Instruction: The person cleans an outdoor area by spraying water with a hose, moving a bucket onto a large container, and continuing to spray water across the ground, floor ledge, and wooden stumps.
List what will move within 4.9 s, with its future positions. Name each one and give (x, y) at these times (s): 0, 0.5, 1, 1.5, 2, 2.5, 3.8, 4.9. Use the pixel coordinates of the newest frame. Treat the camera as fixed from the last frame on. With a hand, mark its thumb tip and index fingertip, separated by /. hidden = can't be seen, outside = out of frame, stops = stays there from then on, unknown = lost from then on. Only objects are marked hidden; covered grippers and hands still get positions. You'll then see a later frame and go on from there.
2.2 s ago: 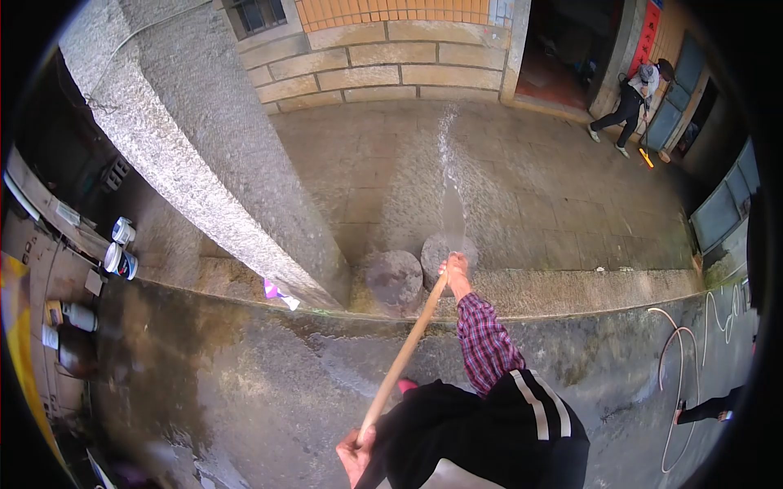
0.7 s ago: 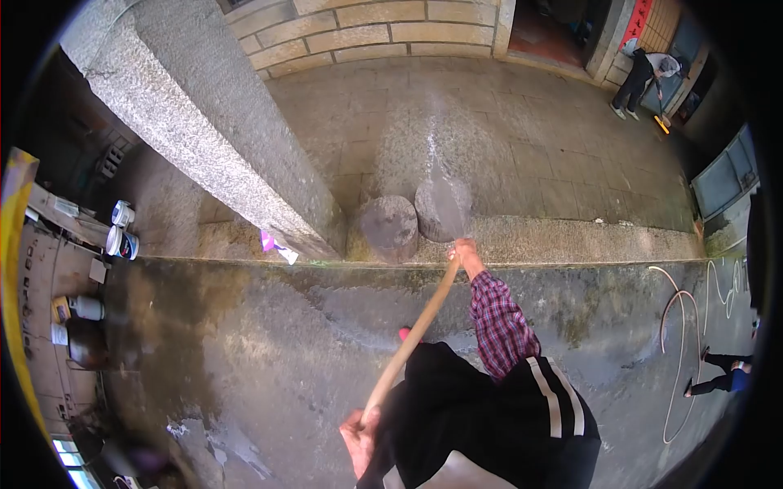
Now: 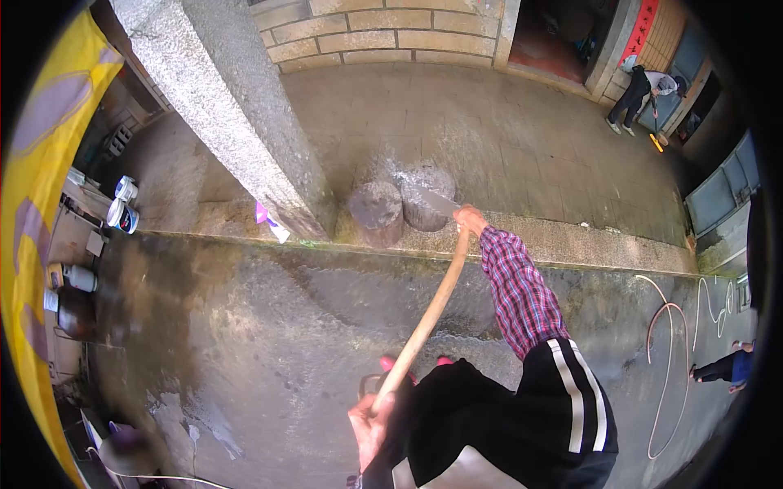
tan rubber water hose: (429, 319) (501, 327) (524, 319) (531, 311) (533, 331) (473, 378) (271, 398) (147, 333)
left hand: (391, 398)/(390, 404) (489, 389)/(480, 403) (511, 382)/(501, 388) (512, 368)/(502, 374) (518, 378)/(507, 380) (462, 431)/(453, 435) (247, 455)/(251, 460) (124, 377)/(128, 381)
right hand: (453, 212)/(460, 218) (526, 233)/(525, 238) (545, 222)/(545, 228) (567, 230)/(565, 236) (564, 235)/(564, 239) (475, 289)/(475, 289) (282, 314)/(284, 317) (184, 271)/(183, 274)

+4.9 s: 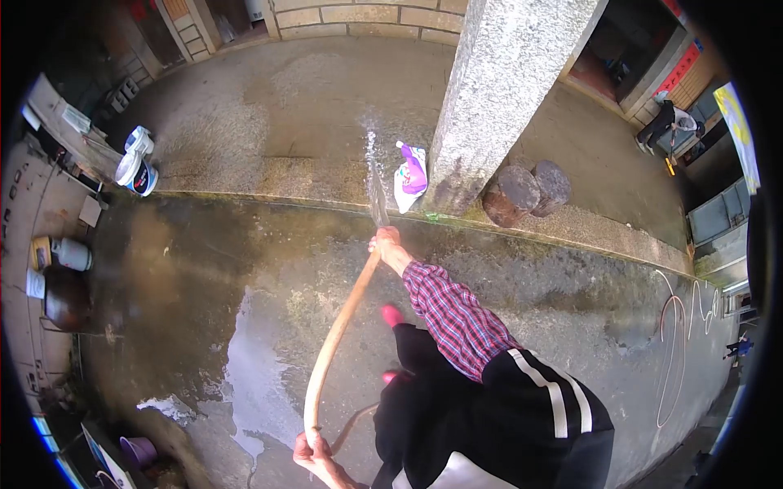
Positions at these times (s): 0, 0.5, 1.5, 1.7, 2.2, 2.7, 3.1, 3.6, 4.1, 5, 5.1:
tan rubber water hose: (336, 333) (336, 246) (292, 162) (273, 162) (287, 156) (277, 131) (275, 129) (265, 123) (254, 124) (267, 138) (273, 135)
left hand: (310, 433)/(318, 436) (313, 343)/(319, 345) (250, 226)/(254, 235) (237, 227)/(242, 235) (236, 195)/(239, 205) (225, 171)/(230, 180) (226, 167)/(229, 176) (223, 171)/(227, 180) (222, 174)/(228, 182) (229, 201)/(230, 206) (232, 198)/(230, 201)
right hand: (378, 229)/(380, 233) (369, 156)/(370, 158) (320, 100)/(320, 101) (302, 100)/(301, 102) (354, 97)/(354, 99) (349, 86)/(350, 88) (348, 81)/(349, 82) (317, 72)/(317, 73) (293, 70)/(293, 72) (315, 83)/(315, 86) (325, 79)/(324, 81)

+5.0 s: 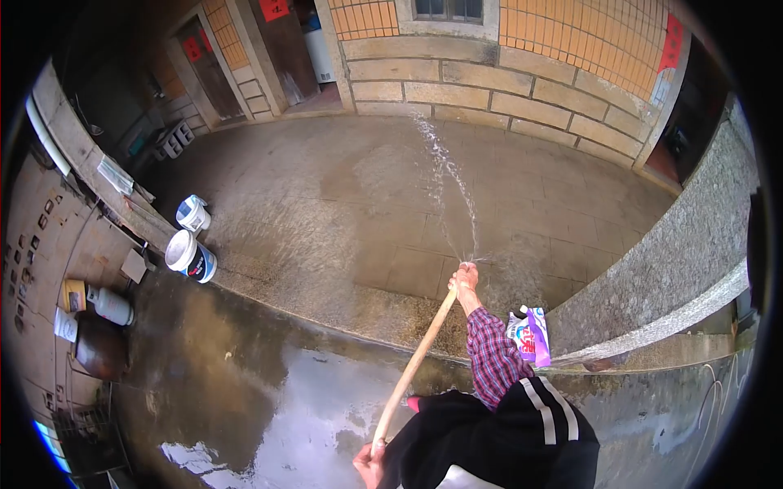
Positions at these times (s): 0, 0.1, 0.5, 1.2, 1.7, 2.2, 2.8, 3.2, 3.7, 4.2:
tan rubber water hose: (415, 362) (423, 359) (445, 353) (459, 356) (457, 361) (456, 364) (428, 375) (412, 378) (387, 386) (373, 396)
left hand: (377, 450)/(376, 451) (376, 441)/(371, 439) (385, 433)/(380, 430) (393, 440)/(388, 436) (397, 429)/(394, 429) (398, 426)/(398, 430) (390, 446)/(394, 450) (388, 451)/(389, 452) (383, 467)/(384, 468) (362, 462)/(364, 464)
right hand: (463, 262)/(462, 265) (479, 262)/(477, 265) (524, 255)/(521, 257) (537, 264)/(535, 263) (530, 276)/(528, 276) (533, 281)/(532, 282) (478, 285)/(481, 285) (441, 273)/(440, 276) (370, 288)/(371, 291) (375, 301)/(376, 304)

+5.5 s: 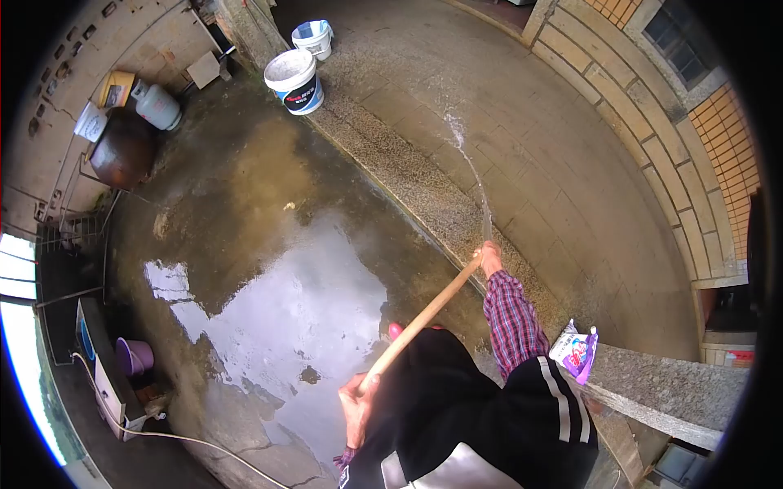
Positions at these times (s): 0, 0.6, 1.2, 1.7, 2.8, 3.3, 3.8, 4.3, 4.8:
tan rubber water hose: (423, 318) (375, 272) (337, 239) (357, 311) (373, 314) (414, 223) (425, 169) (432, 132) (446, 91)
left hand: (376, 378)/(376, 377) (328, 333)/(330, 339) (290, 288)/(291, 298) (294, 311)/(293, 320) (284, 324)/(286, 331) (332, 251)/(332, 258) (353, 203)/(351, 209) (356, 162)/(357, 169) (401, 98)/(401, 107)
right hand: (485, 242)/(484, 244) (430, 198)/(429, 202) (399, 184)/(398, 188) (451, 318)/(449, 321) (476, 288)/(477, 290) (501, 170)/(500, 172) (480, 123)/(479, 124) (473, 85)/(472, 86) (473, 54)/(472, 55)

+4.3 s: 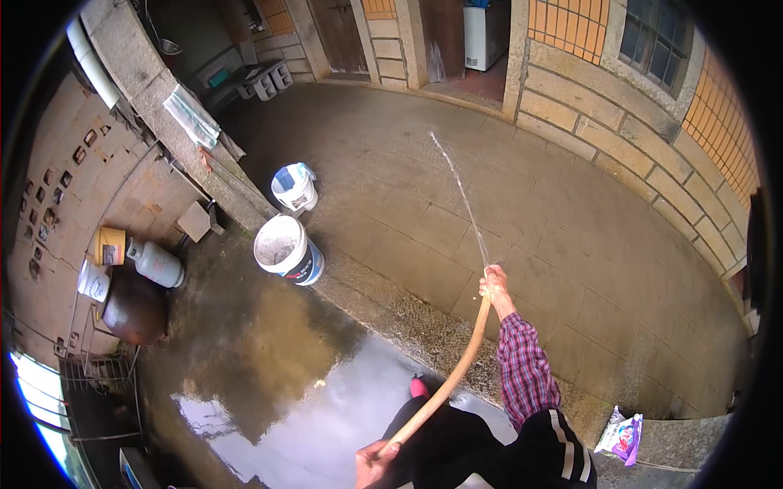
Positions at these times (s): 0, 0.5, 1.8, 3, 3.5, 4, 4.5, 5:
tan rubber water hose: (456, 375) (465, 329) (466, 311) (470, 303) (452, 325) (417, 378) (470, 419) (501, 472)
left hand: (387, 447)/(389, 444) (421, 400)/(421, 402) (459, 378)/(459, 383) (454, 371)/(456, 377) (413, 391)/(416, 397) (360, 437)/(364, 441) (409, 464)/(406, 465) outside
right hand: (488, 268)/(487, 268) (479, 219)/(478, 221) (462, 228)/(462, 228) (483, 219)/(484, 220) (481, 237)/(482, 241) (487, 304)/(491, 304) (552, 377)/(550, 379) (568, 443)/(563, 444)

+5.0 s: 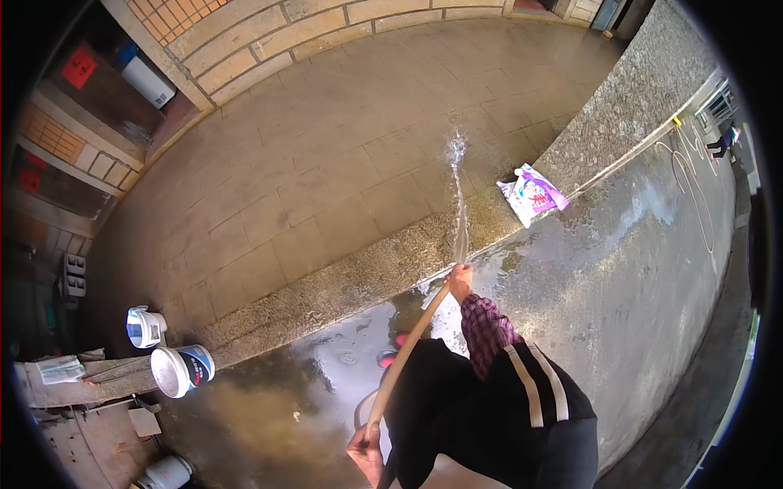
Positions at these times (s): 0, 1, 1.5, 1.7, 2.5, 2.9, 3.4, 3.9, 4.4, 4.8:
tan rubber water hose: (403, 355) (487, 330) (486, 282) (479, 295) (537, 369) (590, 363) (613, 342) (637, 327) (662, 309) (665, 275)
left hand: (375, 428)/(377, 427) (494, 409)/(486, 409) (483, 358)/(475, 360) (487, 377)/(477, 380) (551, 426)/(543, 429) (569, 429)/(562, 428) (621, 399)/(614, 401) (644, 382)/(638, 384) (670, 355)/(665, 358) (679, 313)/(676, 315)
right hand: (461, 261)/(458, 266) (518, 244)/(517, 246) (515, 214)/(510, 217) (500, 221)/(500, 223) (557, 297)/(556, 300) (614, 279)/(612, 285) (619, 264)/(618, 266) (642, 253)/(640, 255) (669, 244)/(666, 247) (664, 219)/(662, 220)

